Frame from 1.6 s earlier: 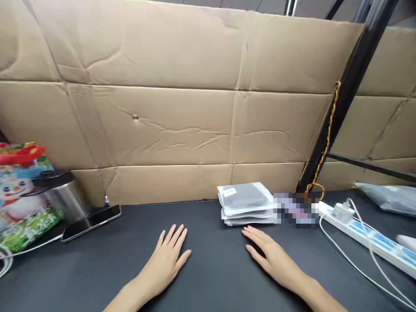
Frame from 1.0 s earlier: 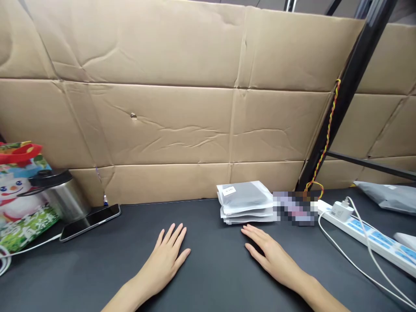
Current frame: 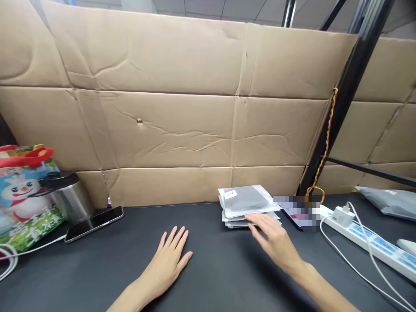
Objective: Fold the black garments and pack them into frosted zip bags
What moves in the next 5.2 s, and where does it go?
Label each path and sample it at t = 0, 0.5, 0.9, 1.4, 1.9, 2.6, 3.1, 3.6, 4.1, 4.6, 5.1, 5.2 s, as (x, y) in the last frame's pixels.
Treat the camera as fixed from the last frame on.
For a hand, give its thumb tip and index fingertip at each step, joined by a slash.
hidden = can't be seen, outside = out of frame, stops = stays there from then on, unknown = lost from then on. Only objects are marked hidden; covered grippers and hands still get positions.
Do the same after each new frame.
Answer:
frosted zip bag with label: (248, 199) (246, 199) (213, 224) (205, 235) (192, 240) (192, 241) (193, 236) (187, 243) (147, 263) (85, 279) stops
black garment: (249, 198) (247, 199) (215, 222) (207, 234) (195, 238) (196, 239) (195, 245) (187, 261) (195, 289) (193, 294) (195, 291) (196, 291)
right hand: (253, 227)/(244, 217) (240, 214)/(229, 204) (207, 246)/(196, 238) (186, 269)/(185, 275) (232, 238)/(227, 244) (217, 260)/(211, 260) (209, 249)/(201, 243) (199, 263)/(193, 264) outside/(192, 291) outside/(190, 278) (204, 307)/(199, 283) (205, 281)/(198, 274)

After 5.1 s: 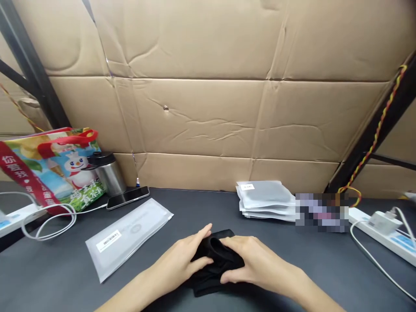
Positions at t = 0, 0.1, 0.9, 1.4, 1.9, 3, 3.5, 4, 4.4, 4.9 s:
frosted zip bag with label: (265, 193) (265, 193) (265, 193) (265, 193) (265, 193) (265, 193) (265, 193) (267, 191) (223, 209) (216, 218)
black garment: (215, 263) (217, 262) (216, 237) (222, 244) (220, 243) (228, 262) (235, 251) (223, 273) stops
black garment: (266, 192) (266, 192) (266, 192) (266, 192) (266, 192) (266, 192) (266, 192) (268, 190) (226, 208) (217, 215)
left hand: (207, 260)/(212, 223) (206, 255)/(209, 220) (198, 266)/(210, 241) (176, 238)/(184, 219) (178, 224)/(179, 220) (183, 269)/(195, 240) (202, 269)/(210, 236) (201, 266)/(210, 234) (193, 233)/(200, 220) (183, 239)/(193, 240)
right hand: (223, 277)/(219, 257) (225, 256)/(218, 250) (231, 235)/(226, 232) (262, 221)/(259, 210) (260, 223)/(259, 222) (266, 255)/(256, 230) (264, 259)/(256, 230) (262, 203)/(253, 198) (217, 224)/(206, 221) (206, 234)/(199, 237)

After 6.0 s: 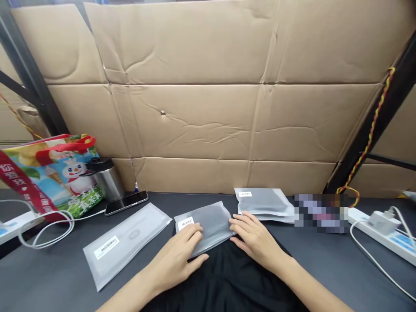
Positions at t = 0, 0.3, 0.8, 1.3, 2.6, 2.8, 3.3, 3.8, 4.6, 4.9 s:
frosted zip bag with label: (204, 227) (204, 224) (206, 222) (206, 225) (170, 208) (132, 237) (119, 242) stops
black garment: (207, 225) (208, 222) (207, 231) (206, 242) (226, 257) (226, 257) (222, 256) (189, 240) (205, 241) (204, 238)
left hand: (204, 255)/(204, 245) (203, 240)/(210, 244) (204, 225)/(211, 221) (197, 228)/(203, 217) (139, 227)/(157, 212) (91, 262)/(115, 241) (162, 287)/(171, 248) (175, 274)/(174, 235) (174, 266)/(188, 247) (187, 248)/(197, 229)
right hand: (234, 236)/(230, 231) (239, 228)/(232, 229) (215, 232)/(209, 222) (215, 238)/(209, 237) (236, 283)/(222, 251) (235, 285)/(221, 252) (229, 268)/(210, 246) (199, 219)/(200, 201) (231, 235)/(229, 215) (212, 246)/(208, 236)

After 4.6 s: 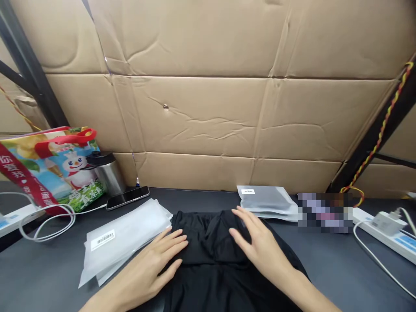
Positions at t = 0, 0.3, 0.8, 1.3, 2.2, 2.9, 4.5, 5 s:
frosted zip bag with label: (266, 198) (266, 198) (266, 198) (266, 198) (273, 195) (277, 196) stops
black garment: (209, 237) (208, 235) (225, 236) (220, 239) (225, 238) (219, 241) (229, 271) (235, 274)
black garment: (267, 197) (267, 197) (267, 197) (267, 197) (274, 194) (278, 196) stops
left hand: (177, 262)/(192, 243) (189, 245)/(200, 225) (182, 246)/(192, 224) (182, 248)/(192, 225) (183, 248)/(192, 225) (176, 216)/(177, 214) unknown
right hand: (235, 232)/(233, 212) (216, 243)/(211, 232) (284, 231)/(282, 219) (254, 237)/(245, 223) (265, 215)/(249, 205) (247, 214)/(243, 216) (290, 287)/(283, 286) (276, 260)/(262, 246)

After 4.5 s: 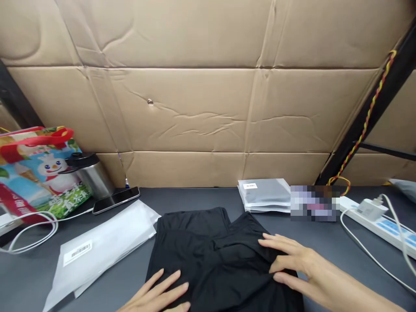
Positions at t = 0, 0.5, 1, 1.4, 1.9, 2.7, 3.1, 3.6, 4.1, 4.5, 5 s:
frosted zip bag with label: (266, 191) (266, 191) (266, 191) (274, 192) (273, 193) (212, 218) (202, 223) stops
black garment: (221, 269) (226, 273) (217, 280) (209, 287) stops
black garment: (268, 190) (268, 190) (268, 190) (275, 192) (274, 193) (212, 217) (203, 220) (205, 221) (206, 220) (205, 229) (204, 241)
right hand: (279, 280)/(273, 280) (265, 256)/(253, 242) (261, 226)/(252, 203) (260, 204)/(252, 191) (261, 204)/(251, 195) (199, 233)/(196, 239) (246, 230)/(235, 228) (247, 229)/(239, 228) (237, 237)/(225, 233) (219, 232)/(216, 228) (216, 239)/(210, 233)

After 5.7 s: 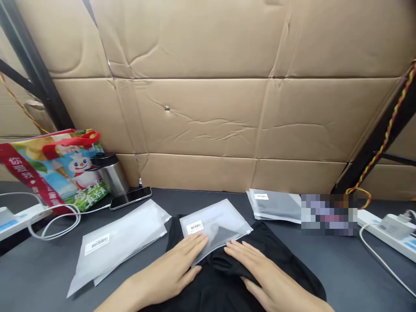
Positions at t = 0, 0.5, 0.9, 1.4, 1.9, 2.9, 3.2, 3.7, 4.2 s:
frosted zip bag with label: (214, 226) (212, 210) (134, 232) (132, 229) (116, 239) stops
black garment: (228, 256) (239, 254) (237, 253) (236, 253) (231, 252) (210, 236) (206, 237) (213, 234) (212, 233)
left hand: (198, 269)/(213, 240) (178, 220)/(197, 213) (82, 260)/(108, 237) (143, 246)/(154, 225) (170, 272)/(178, 236) (189, 286)/(203, 260) (187, 257)/(201, 256) (162, 248)/(173, 231) (176, 209)/(175, 208)
right hand: (246, 280)/(228, 252) (250, 260)/(235, 242) (250, 262)/(235, 242) (249, 264)/(233, 243) (245, 263)/(226, 235) (237, 214)/(235, 201) (234, 241)/(228, 225) (266, 224)/(263, 208) (250, 212)/(247, 212)

